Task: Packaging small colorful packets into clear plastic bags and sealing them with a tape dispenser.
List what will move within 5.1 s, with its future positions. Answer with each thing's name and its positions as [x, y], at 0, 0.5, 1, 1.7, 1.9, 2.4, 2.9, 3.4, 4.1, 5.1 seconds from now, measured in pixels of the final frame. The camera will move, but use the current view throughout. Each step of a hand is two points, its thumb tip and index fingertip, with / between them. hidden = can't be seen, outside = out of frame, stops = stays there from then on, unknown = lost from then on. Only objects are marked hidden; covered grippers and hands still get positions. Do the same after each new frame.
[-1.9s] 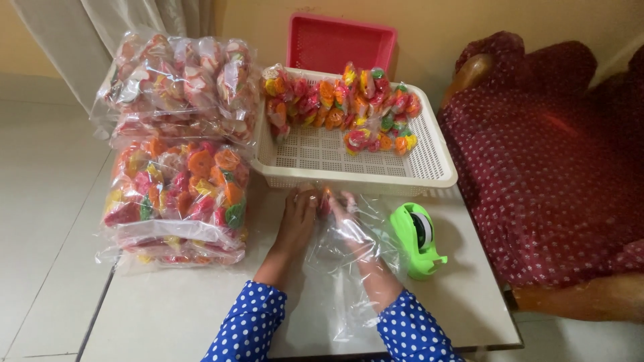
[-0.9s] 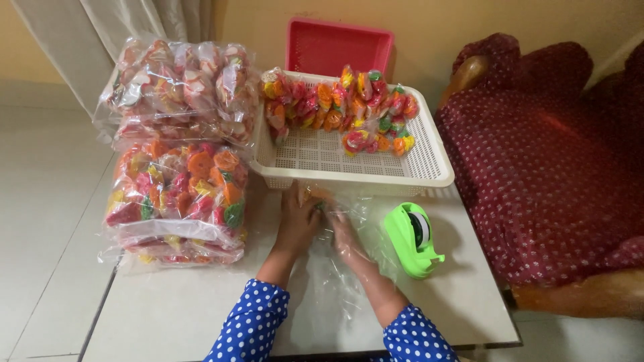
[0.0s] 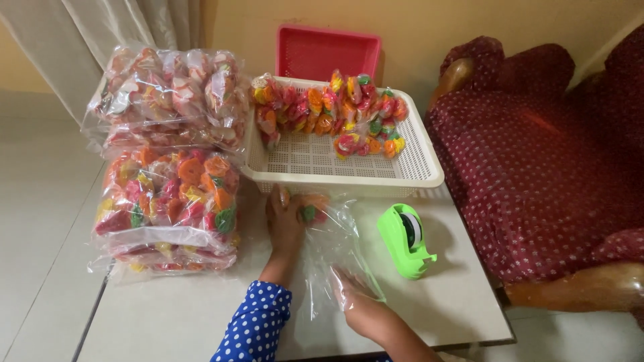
clear plastic bag: [330, 251] [327, 253] [334, 245] [334, 239] [336, 242] [343, 246] [342, 246] [348, 255] [336, 238] [329, 233]
red, yellow and green packet: [284, 196] [282, 199] [286, 196] [290, 196] [295, 199] [295, 206] [294, 213] stops
pink, orange and yellow packet: [370, 146] [370, 146] [370, 146] [364, 146] [363, 149] [360, 158] [377, 169] [368, 240] [352, 240] [344, 215]
left hand: [301, 209]/[303, 203] [303, 203]/[278, 181] [302, 207]/[278, 180] [301, 205]/[311, 194] [307, 212]/[317, 196] [309, 213]/[310, 191] [369, 302]/[361, 279] [334, 236]/[338, 242] [338, 226]/[345, 215] [347, 241]/[350, 234]
right hand: [339, 285]/[333, 266] [347, 219]/[342, 218] [364, 142]/[362, 138] [372, 153]/[367, 132] [352, 153]/[363, 133] [363, 159]/[363, 162] [377, 175]/[383, 163] [380, 245]/[369, 229] [359, 257]/[358, 236] [337, 235]/[343, 222]

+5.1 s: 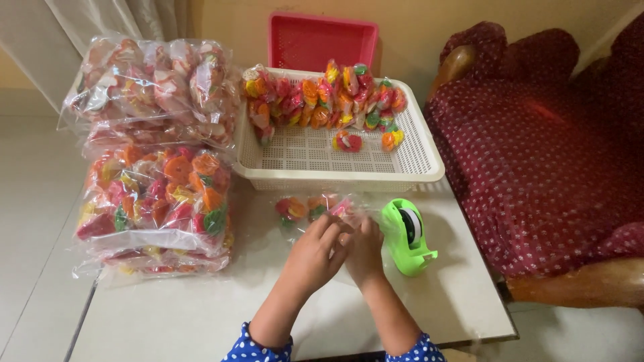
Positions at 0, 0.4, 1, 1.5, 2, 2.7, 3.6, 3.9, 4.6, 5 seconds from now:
clear plastic bag: [327, 231] [332, 233] [338, 237] [345, 222] [340, 216] [340, 223] [334, 230] [328, 227] [325, 239] [323, 249]
pink, orange and yellow packet: [342, 211] [343, 218] [344, 232] stops
orange and yellow packet: [392, 139] [392, 139] [392, 139] [389, 142] [386, 145] [380, 144] [345, 232] [325, 224] [298, 240] [298, 240]
left hand: [345, 240]/[348, 233] [337, 235]/[348, 219] [326, 229]/[336, 213] [338, 217]/[349, 205] [336, 216]/[343, 205] [333, 214]/[344, 197] [335, 223]/[346, 207] [346, 247]/[357, 233] [306, 225]/[311, 214] [338, 281]/[352, 280]
right hand: [335, 232]/[341, 218] [345, 244]/[341, 243] [393, 187]/[387, 176] [387, 143]/[386, 129] [396, 150]/[389, 138] [397, 148]/[390, 159] [342, 245]/[338, 231] [329, 243]/[324, 233] [347, 222]/[336, 220] [369, 220]/[358, 225]

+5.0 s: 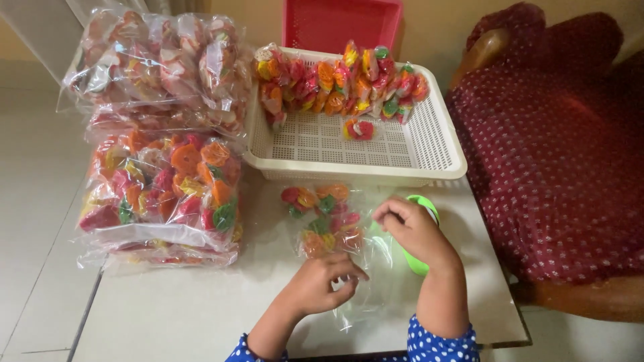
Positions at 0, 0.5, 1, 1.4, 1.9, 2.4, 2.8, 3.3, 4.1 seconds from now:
red, yellow and green packet: [298, 200] [298, 200] [298, 200] [296, 202] [320, 198] [311, 194] [305, 188] [303, 187] [295, 185]
left hand: [352, 281]/[366, 281] [363, 262]/[361, 256] [307, 222]/[305, 206] [291, 208]/[281, 192] [313, 200]/[309, 184] [307, 203]/[306, 185] [306, 207]/[318, 193] [306, 207]/[315, 189] [303, 203]/[305, 185]
right hand: [387, 218]/[375, 223] [338, 255]/[329, 239] [313, 200]/[308, 199] [298, 207]/[311, 206] [316, 207]/[339, 184] [318, 205]/[329, 188] [310, 195]/[306, 196] [337, 225]/[320, 209] [313, 259]/[307, 224]

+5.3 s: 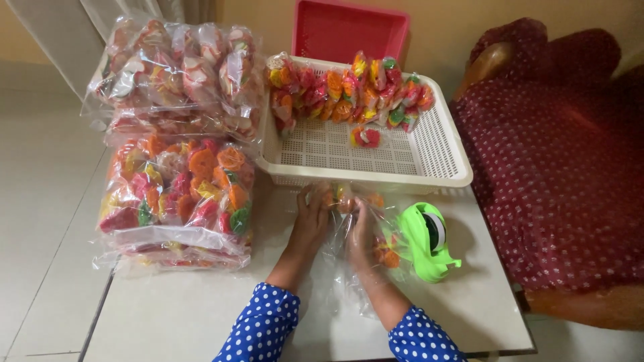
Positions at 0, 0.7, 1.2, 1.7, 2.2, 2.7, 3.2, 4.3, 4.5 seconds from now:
clear plastic bag: [352, 246] [358, 247] [361, 249] [363, 249] [363, 247] [361, 247] [361, 248] [359, 244] [365, 246]
orange, green and pink packet: [373, 202] [373, 202] [375, 209] [370, 206] [358, 205] [361, 200] [364, 199] [360, 195] [359, 196]
left hand: [327, 204]/[330, 187] [341, 214]/[351, 197] [339, 215]/[350, 195] [342, 212]/[347, 194] [342, 212]/[346, 193] [341, 211]/[347, 193] [344, 215]/[350, 194] [353, 215]/[359, 201] [355, 213]/[359, 201]
right hand: [355, 193]/[344, 201] [346, 221]/[346, 200] [354, 216]/[362, 203] [360, 209]/[363, 190] [357, 213]/[358, 195] [354, 208]/[364, 193] [355, 209]/[364, 190] [366, 242]/[369, 209] [369, 269]/[368, 238]

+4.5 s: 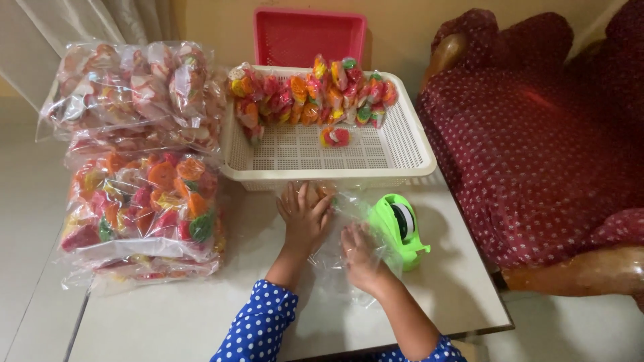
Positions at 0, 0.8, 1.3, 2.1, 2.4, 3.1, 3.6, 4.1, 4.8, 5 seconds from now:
clear plastic bag: [342, 241] [340, 242] [333, 235] [331, 238] [334, 239] [329, 237] [331, 239] [326, 239] [319, 245] [310, 236]
left hand: [328, 210]/[332, 198] [326, 211]/[332, 196] [293, 204]/[284, 196] [286, 194]/[286, 185] [287, 199]/[285, 188] [290, 198]/[286, 185] [289, 202]/[282, 186] [284, 201]/[279, 186] [289, 200]/[283, 188] [291, 206]/[280, 189]
right hand: [350, 264]/[345, 233] [331, 220]/[353, 197] [335, 232]/[345, 195] [327, 210]/[346, 204] [341, 219]/[358, 198] [339, 215]/[351, 194] [354, 204]/[366, 203] [344, 298]/[332, 295] [265, 131]/[264, 132] [242, 119]/[254, 130]

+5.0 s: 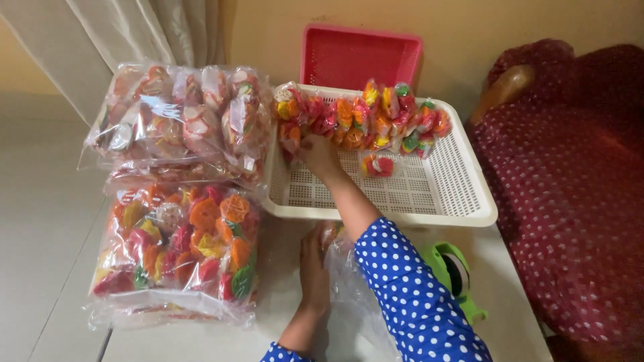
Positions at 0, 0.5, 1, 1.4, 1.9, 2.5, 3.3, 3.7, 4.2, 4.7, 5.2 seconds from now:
clear plastic bag: [349, 282] [335, 269] [337, 271] [344, 275] [371, 294] [382, 289] [378, 282] [374, 278] [377, 283] [380, 283] [383, 297]
red, yellow and green packet: [328, 233] hidden hidden hidden [330, 236] [344, 263] stops
orange packet: [290, 138] [290, 136] [290, 137] [291, 152] [362, 200] [392, 307] [378, 320] [354, 271] [366, 287] [366, 287] [388, 315]
left hand: [331, 245]/[320, 224] [325, 225]/[324, 221] [321, 228]/[321, 221] [317, 233]/[323, 219] [336, 248]/[319, 224] [359, 263]/[361, 250] [394, 291]/[380, 294] [412, 320]/[404, 315] [427, 353]/[417, 341] outside/[419, 355] [419, 327]/[408, 318]
right hand: [287, 145]/[297, 157] [299, 148]/[297, 153] [288, 144]/[292, 152] [278, 157]/[288, 158] [388, 209]/[389, 207] [416, 298]/[412, 305] [383, 304]/[376, 288] [370, 291]/[381, 264] [379, 273]/[390, 247] [387, 309]/[389, 289] [387, 306]/[399, 285]

